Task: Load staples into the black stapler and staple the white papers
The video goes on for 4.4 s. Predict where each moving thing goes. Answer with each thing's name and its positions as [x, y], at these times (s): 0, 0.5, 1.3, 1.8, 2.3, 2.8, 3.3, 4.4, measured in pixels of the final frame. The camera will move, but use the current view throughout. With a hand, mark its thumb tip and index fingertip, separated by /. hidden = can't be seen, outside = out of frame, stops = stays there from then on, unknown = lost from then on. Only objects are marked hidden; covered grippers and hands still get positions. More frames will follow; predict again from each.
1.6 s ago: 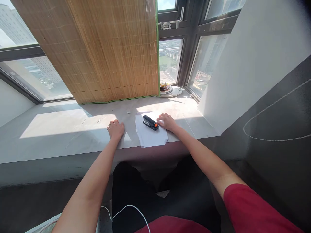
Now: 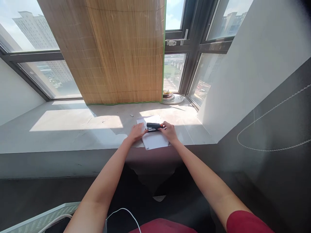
black stapler with orange button: [154, 127] [154, 127] [156, 127] [143, 132] [154, 126] stops
small silver staple strip: hidden hidden hidden hidden [136, 131] [136, 121] hidden [169, 110]
left hand: [145, 130]/[145, 125] [147, 133]/[145, 124] [136, 123]/[139, 119] [132, 126]/[137, 120] [131, 126]/[134, 120] [134, 113]/[136, 115] [150, 99]/[154, 105] [137, 115]/[136, 115]
right hand: [159, 129]/[161, 128] [159, 128]/[160, 126] [157, 130]/[157, 127] [149, 134]/[142, 132] [155, 129]/[154, 126] [154, 131]/[155, 128] [151, 113]/[150, 112] [158, 121]/[158, 122]

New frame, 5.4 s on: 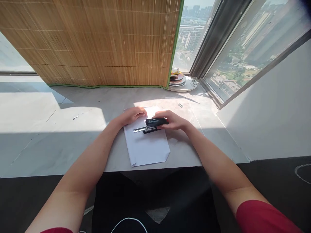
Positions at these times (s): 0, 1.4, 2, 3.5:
black stapler with orange button: [156, 124] [158, 114] [162, 115] [183, 128]
stack of white papers: [146, 138] [146, 138] [146, 138] [184, 139]
left hand: [145, 115]/[144, 114] [149, 115]/[148, 116] [148, 121]/[149, 116] [126, 96]/[126, 105]
right hand: [156, 128]/[152, 124] [158, 117]/[155, 113] [163, 118]/[159, 114] [186, 124]/[182, 119]

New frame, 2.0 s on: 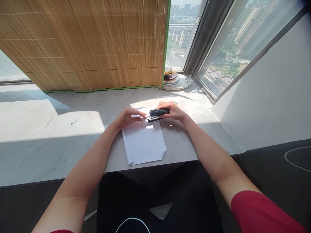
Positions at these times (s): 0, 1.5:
black stapler with orange button: [158, 115] [179, 126]
stack of white papers: [144, 137] [181, 136]
left hand: [145, 121]/[146, 117] [122, 99]/[122, 108]
right hand: [159, 118]/[155, 113] [181, 121]/[178, 117]

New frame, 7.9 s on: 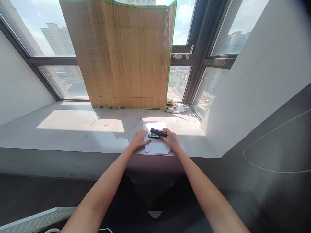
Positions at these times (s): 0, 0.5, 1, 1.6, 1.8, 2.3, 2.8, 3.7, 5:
black stapler with orange button: [158, 133] [157, 134] [158, 135] [153, 134] [141, 137] [158, 135] stops
small silver staple strip: hidden hidden hidden hidden hidden [134, 136] [133, 137] hidden [173, 121]
left hand: [150, 140]/[149, 134] [145, 132]/[145, 129] [139, 128]/[142, 127] [134, 128]/[140, 124] [132, 129]/[138, 123] [129, 128]/[135, 123] [130, 125]/[134, 123] [133, 128]/[133, 129] [140, 119]/[138, 117]
right hand: [161, 137]/[160, 132] [161, 135]/[163, 135] [159, 138]/[159, 132] [157, 138]/[152, 135] [147, 140]/[141, 139] [157, 138]/[158, 136] [136, 140]/[133, 138] [177, 122]/[177, 122] [176, 135]/[176, 136]

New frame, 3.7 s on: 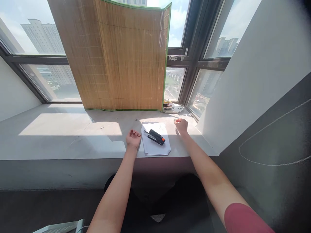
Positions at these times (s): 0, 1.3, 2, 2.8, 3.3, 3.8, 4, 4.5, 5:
black stapler with orange button: [156, 137] [156, 137] [156, 137] [156, 138] [157, 137] [157, 137] [158, 137] [164, 133] [156, 139]
small silver staple strip: [138, 120] hidden hidden [146, 135] [145, 137] [145, 138] [145, 138] hidden hidden
left hand: [132, 130]/[132, 131] [138, 120]/[137, 118] [143, 133]/[144, 132] [149, 137]/[148, 135] [150, 138]/[150, 139] [151, 138]/[150, 139] [151, 138]/[150, 139] [149, 137]/[151, 136] [151, 141]/[149, 134]
right hand: [176, 122]/[175, 121] [175, 134]/[175, 135] [169, 133]/[169, 134] [157, 141]/[155, 135] [158, 139]/[157, 134] [158, 140]/[157, 135] [158, 139]/[157, 134] [163, 133]/[163, 130] [157, 140]/[155, 136]

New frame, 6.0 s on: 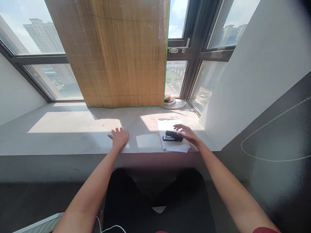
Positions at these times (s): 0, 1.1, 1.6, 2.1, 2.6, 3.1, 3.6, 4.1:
black stapler with orange button: [173, 136] [136, 137] [136, 137] [136, 137] [158, 136] stops
stack of white papers: [173, 137] [137, 137] [137, 137] [138, 137] [158, 136] stops
left hand: [126, 131]/[121, 128] [112, 134]/[110, 130] [112, 134]/[111, 130] [112, 134]/[111, 130] [111, 135]/[110, 132] [151, 140]/[151, 131] stops
right hand: [175, 131]/[174, 127] [131, 122]/[133, 117] [150, 122]/[150, 125] [139, 131]/[137, 129] [160, 130]/[156, 130] [160, 136]/[160, 133] [161, 134]/[164, 133] [160, 137]/[159, 131]

